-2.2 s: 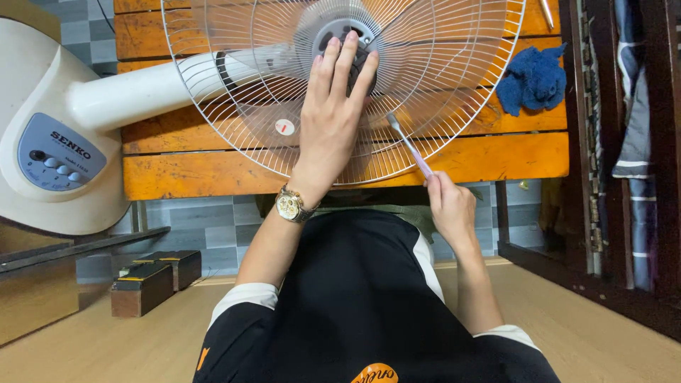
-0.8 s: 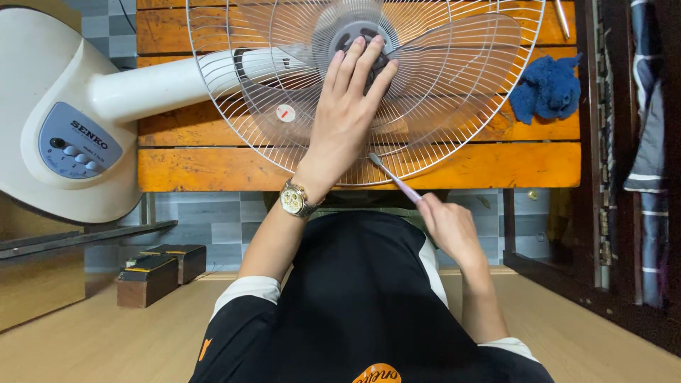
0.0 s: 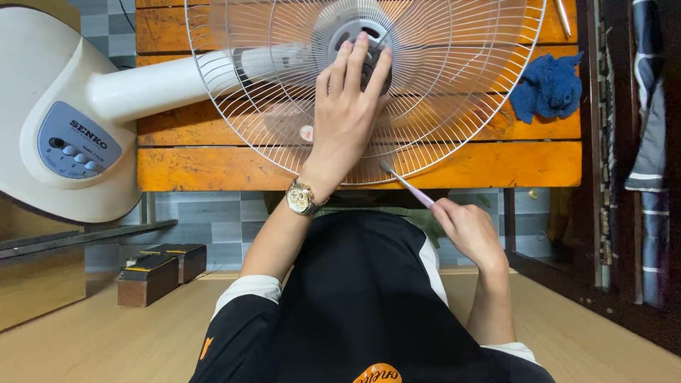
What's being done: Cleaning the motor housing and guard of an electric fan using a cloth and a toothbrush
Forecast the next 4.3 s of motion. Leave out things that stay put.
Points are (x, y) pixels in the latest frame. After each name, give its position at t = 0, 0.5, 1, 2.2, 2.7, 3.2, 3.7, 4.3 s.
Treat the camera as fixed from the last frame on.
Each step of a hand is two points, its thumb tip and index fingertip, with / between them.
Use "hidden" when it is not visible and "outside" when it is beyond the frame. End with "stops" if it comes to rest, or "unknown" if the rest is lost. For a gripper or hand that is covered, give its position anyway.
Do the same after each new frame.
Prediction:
pink toothbrush: (415, 191) (470, 176) (531, 151) (497, 49) (477, 20) (503, 28) (483, 45) (479, 42)
left hand: (380, 86)/(386, 51) (390, 93)/(356, 46) (379, 100)/(344, 49) (387, 94)/(351, 47) (386, 95)/(352, 48) (387, 91)/(348, 48) (387, 78)/(345, 44) (389, 67)/(348, 41)
right hand: (437, 207)/(440, 216) (492, 201)/(486, 202) (546, 183)/(531, 185) (533, 65)/(533, 82) (512, 44)/(511, 58) (536, 61)/(530, 81) (508, 71)/(511, 89) (503, 66)/(508, 78)

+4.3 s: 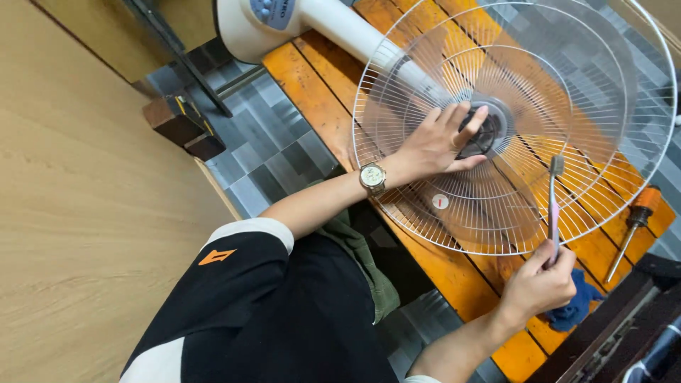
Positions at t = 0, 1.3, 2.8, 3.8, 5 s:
pink toothbrush: (553, 210) (564, 218) (562, 217) (611, 205) (590, 216)
left hand: (485, 160)/(485, 113) (484, 171)/(490, 115) (482, 171)/(488, 113) (478, 174)/(480, 119) (295, 216)/(303, 266)
right hand: (553, 239)/(548, 252) (564, 246)/(565, 252) (567, 245)/(555, 259) (616, 241)/(602, 258) (602, 250)/(590, 268)

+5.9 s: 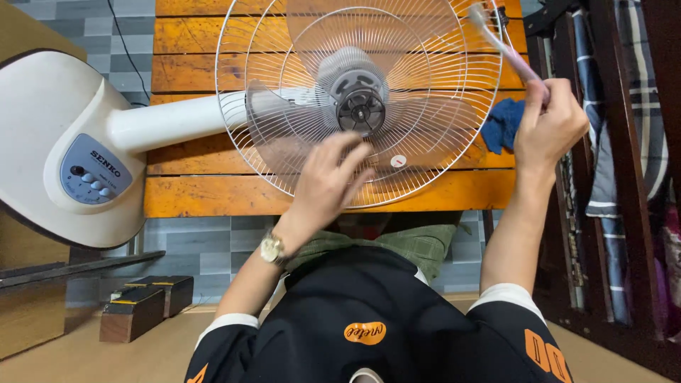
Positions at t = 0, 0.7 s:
pink toothbrush: (511, 55) (489, 74)
left hand: (374, 170)/(368, 150) (380, 128)/(378, 100)
right hand: (531, 80)/(535, 97) (508, 96)/(511, 111)

